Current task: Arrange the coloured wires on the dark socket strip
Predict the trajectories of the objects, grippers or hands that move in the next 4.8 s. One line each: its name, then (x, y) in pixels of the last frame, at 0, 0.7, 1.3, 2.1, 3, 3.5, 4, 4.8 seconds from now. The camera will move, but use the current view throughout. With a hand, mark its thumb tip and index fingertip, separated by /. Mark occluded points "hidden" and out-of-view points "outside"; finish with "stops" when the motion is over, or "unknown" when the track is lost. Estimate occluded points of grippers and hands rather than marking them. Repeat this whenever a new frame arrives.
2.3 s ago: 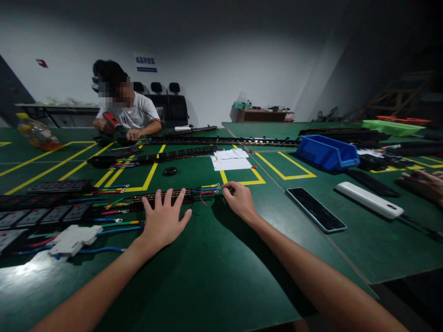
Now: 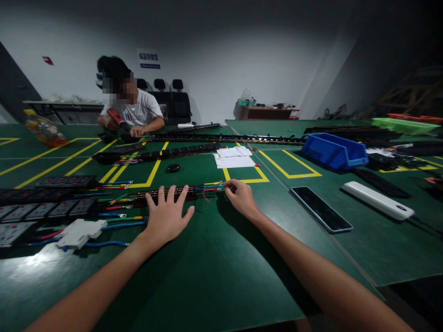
right hand: (227, 188)/(222, 186) (227, 188)/(221, 185) (228, 189)/(222, 186) (226, 191)/(221, 184) (227, 190)/(220, 192) (232, 191)/(228, 189) (301, 202)/(319, 192) (328, 192)/(328, 196)

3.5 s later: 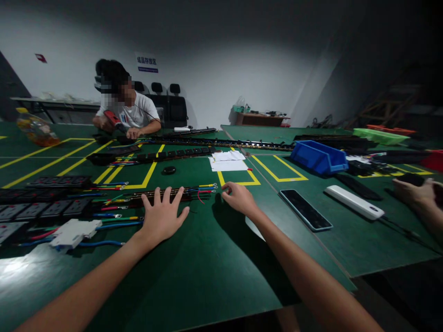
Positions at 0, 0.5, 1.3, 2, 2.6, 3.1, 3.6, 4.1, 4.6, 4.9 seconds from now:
right hand: (226, 193)/(222, 191) (289, 204)/(305, 194) (313, 195)/(313, 198) (311, 212)/(322, 216) (299, 186)/(309, 192) (233, 176)/(235, 177) (225, 185)/(224, 185) (218, 189)/(217, 188) (223, 189)/(221, 179) (313, 214)/(311, 201)

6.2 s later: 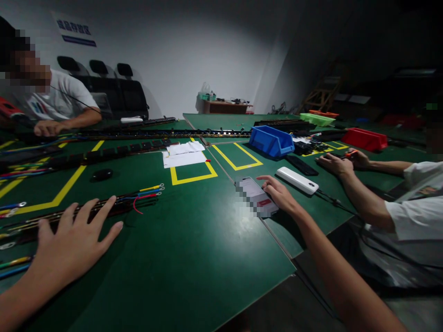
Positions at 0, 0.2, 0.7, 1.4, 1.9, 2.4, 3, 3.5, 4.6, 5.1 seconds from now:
right hand: (264, 187)/(256, 179) (264, 187)/(256, 181) (265, 187)/(256, 182) (270, 188)/(262, 191) (244, 184)/(234, 186) (171, 186)/(170, 186) (165, 197)/(163, 196) (167, 196)/(165, 200) (169, 196)/(165, 194) (164, 193)/(159, 192)

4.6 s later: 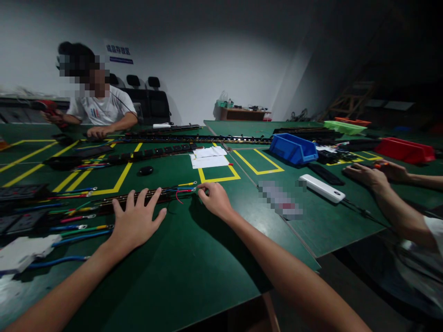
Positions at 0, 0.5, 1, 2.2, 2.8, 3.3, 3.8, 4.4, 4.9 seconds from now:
right hand: (201, 191)/(197, 189) (199, 187)/(194, 186) (201, 190)/(196, 189) (200, 190)/(196, 193) (196, 198)/(193, 178) (196, 198)/(194, 182) (195, 198)/(192, 175) (199, 194)/(195, 193) (199, 187)/(194, 185)

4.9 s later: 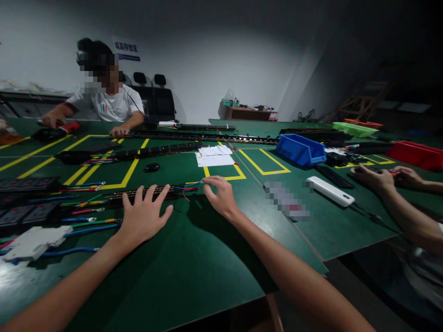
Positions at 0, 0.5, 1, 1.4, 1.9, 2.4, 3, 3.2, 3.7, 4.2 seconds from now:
right hand: (206, 185)/(200, 183) (206, 188)/(204, 193) (206, 185)/(202, 187) (206, 189)/(205, 193) (207, 187)/(204, 190) (208, 188)/(203, 190) (205, 185)/(201, 178) (205, 186)/(200, 178) (208, 190)/(203, 187) (207, 185)/(201, 179)

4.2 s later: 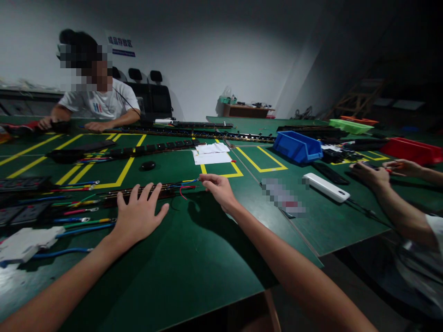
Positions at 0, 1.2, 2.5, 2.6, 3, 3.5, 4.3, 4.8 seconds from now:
right hand: (203, 183)/(197, 177) (207, 187)/(199, 186) (205, 183)/(198, 180) (206, 184)/(198, 181) (207, 185)/(199, 185) (207, 188)/(199, 188) (206, 189)/(199, 189) (206, 184)/(201, 170)

